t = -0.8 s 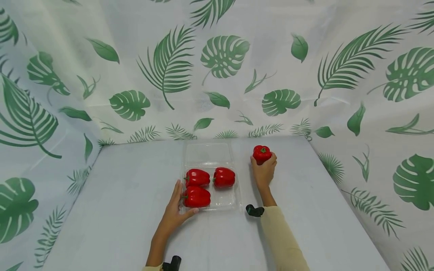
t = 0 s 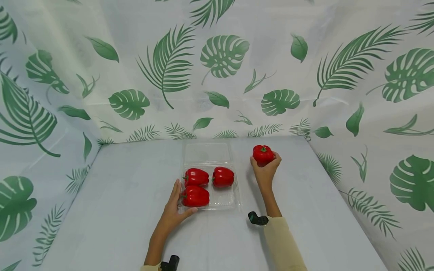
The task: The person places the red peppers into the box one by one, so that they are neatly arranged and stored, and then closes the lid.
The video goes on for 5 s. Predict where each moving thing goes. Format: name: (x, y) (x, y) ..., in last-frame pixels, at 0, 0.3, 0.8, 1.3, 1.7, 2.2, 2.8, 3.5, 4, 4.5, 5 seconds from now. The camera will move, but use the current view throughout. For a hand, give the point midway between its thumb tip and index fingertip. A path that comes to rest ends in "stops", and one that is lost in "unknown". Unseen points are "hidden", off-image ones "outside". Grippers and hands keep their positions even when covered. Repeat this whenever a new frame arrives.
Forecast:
red bell pepper: (263, 155) (261, 155) (254, 157) (244, 166) (239, 172) (229, 181) (228, 189) (224, 193) stops
right hand: (269, 154) (267, 153) (263, 156) (254, 165) (249, 171) (240, 179) (235, 187) (229, 193) (229, 193) (230, 192) (240, 173)

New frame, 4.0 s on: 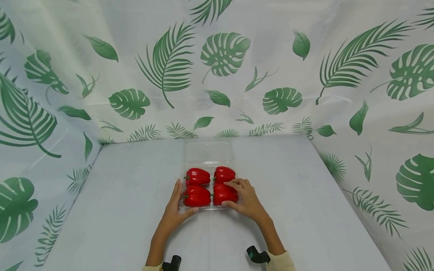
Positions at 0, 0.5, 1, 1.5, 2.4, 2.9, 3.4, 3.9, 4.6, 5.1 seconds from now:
clear plastic box lid: (209, 152) (209, 152) (209, 152) (209, 152) (209, 149) (209, 142) (210, 173) (210, 184) stops
right hand: (231, 193) (231, 192) (241, 173) (252, 157) (243, 155) (245, 156) (247, 165) (247, 170) (250, 206) (248, 207)

